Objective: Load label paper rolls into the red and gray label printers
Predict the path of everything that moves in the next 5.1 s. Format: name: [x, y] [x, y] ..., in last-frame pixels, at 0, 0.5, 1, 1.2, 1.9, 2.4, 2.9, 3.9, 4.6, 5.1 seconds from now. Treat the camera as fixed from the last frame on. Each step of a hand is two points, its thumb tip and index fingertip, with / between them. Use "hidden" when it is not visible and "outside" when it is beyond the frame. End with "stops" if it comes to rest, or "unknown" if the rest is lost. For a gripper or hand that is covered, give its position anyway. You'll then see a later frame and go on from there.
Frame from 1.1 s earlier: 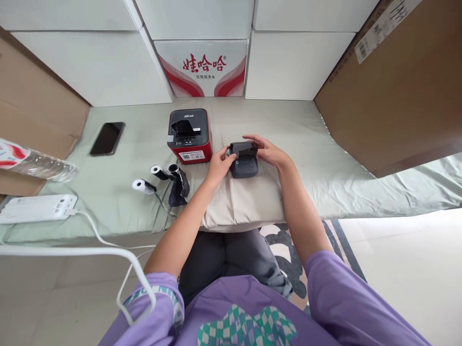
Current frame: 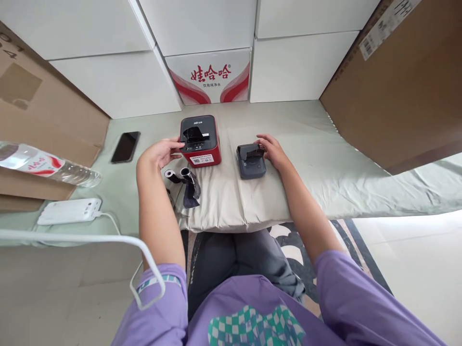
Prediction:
black label paper roll: hidden hidden [196, 136] [196, 136] [199, 136] [197, 132] [201, 137] [132, 163] [144, 174] [144, 179]
left hand: [185, 147]/[187, 139] [186, 146]/[187, 136] [186, 146]/[187, 138] [188, 147]/[186, 139] [195, 140]/[201, 138] [186, 131]/[195, 128] [198, 138]/[202, 133] [127, 165]/[137, 159] [140, 177]/[147, 171] [170, 174]/[169, 166]

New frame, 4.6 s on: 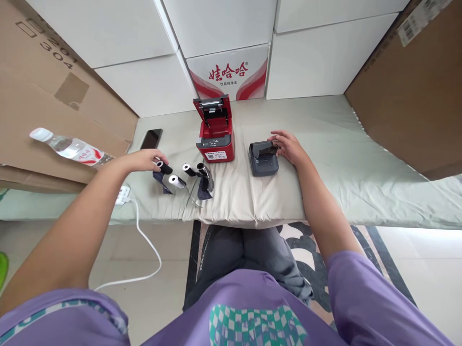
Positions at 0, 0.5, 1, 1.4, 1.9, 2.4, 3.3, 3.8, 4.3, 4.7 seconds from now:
white label roll with long black tail: [190, 171] [190, 170] [184, 138] [198, 109] [206, 108] [204, 113] [210, 128] [218, 135] stops
left hand: [161, 170]/[167, 165] [186, 168]/[186, 161] [178, 138]/[185, 130] [191, 111]/[192, 104] [205, 112]/[200, 105] [199, 103]/[211, 98] [215, 134]/[216, 126] [222, 138]/[224, 133] [198, 153]/[194, 142] [205, 167]/[207, 162]

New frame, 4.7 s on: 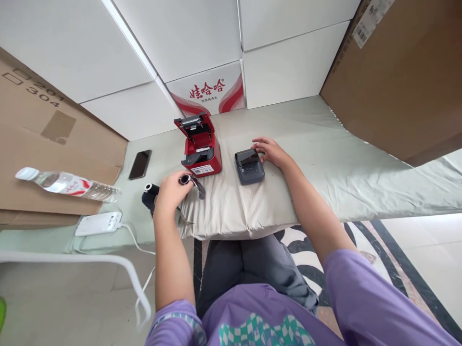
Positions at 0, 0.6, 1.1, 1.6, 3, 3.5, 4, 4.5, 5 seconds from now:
nearly empty roll with black paper strip: [190, 182] [189, 178] [209, 192] stops
left hand: [193, 182]/[195, 177] [193, 175]/[184, 175] [210, 187]/[208, 176] [183, 127]/[182, 114] [220, 157]/[221, 147] [243, 169]/[238, 165] [241, 174]/[239, 167] [239, 176]/[240, 169] [238, 177]/[239, 168]
right hand: [254, 145]/[253, 142] [255, 145]/[253, 142] [255, 146]/[253, 142] [255, 146]/[253, 142] [255, 145]/[253, 145] [260, 138]/[262, 140] [258, 142]/[261, 138] [257, 140]/[258, 143] [260, 137]/[259, 138]

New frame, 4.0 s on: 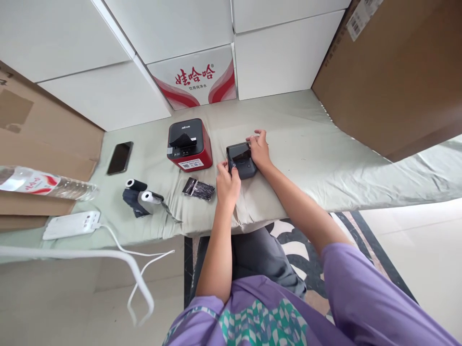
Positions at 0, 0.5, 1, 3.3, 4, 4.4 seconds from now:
left hand: [232, 169]/[230, 162] [230, 171]/[231, 164] [229, 173]/[230, 163] [229, 169]/[228, 159] [226, 155]/[230, 157] [222, 154]/[225, 161]

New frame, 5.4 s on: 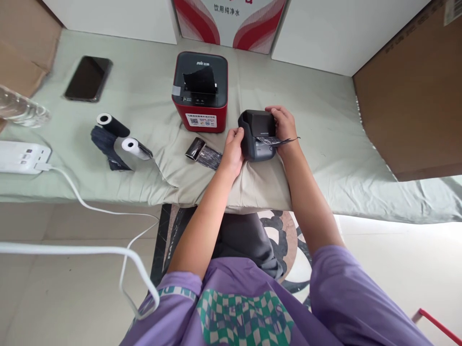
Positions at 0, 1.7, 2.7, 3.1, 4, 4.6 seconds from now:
right hand: [269, 102]/[265, 111] [269, 103]/[264, 113] [261, 140]/[251, 125] [251, 141]/[250, 127] [256, 140]/[246, 126] [274, 114]/[262, 115]

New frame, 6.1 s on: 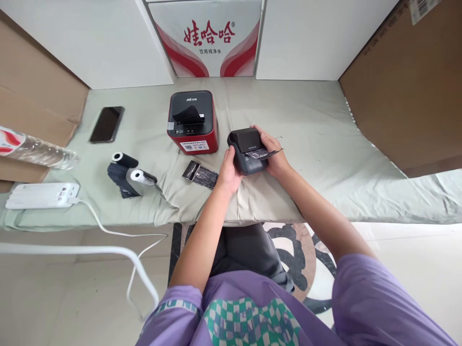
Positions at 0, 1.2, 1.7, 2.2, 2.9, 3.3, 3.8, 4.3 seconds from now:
left hand: [232, 144]/[243, 143] [228, 146]/[240, 143] [226, 146]/[239, 143] [230, 149]/[230, 139] [168, 126]/[162, 119] [174, 129]/[168, 128] [176, 117]/[168, 117] unknown
right hand: [261, 130]/[249, 126] [250, 150]/[247, 147] [241, 169]/[245, 126] [237, 166]/[246, 141] [240, 157]/[259, 125] [255, 144]/[273, 117] [266, 135]/[307, 96] [165, 230]/[145, 217]

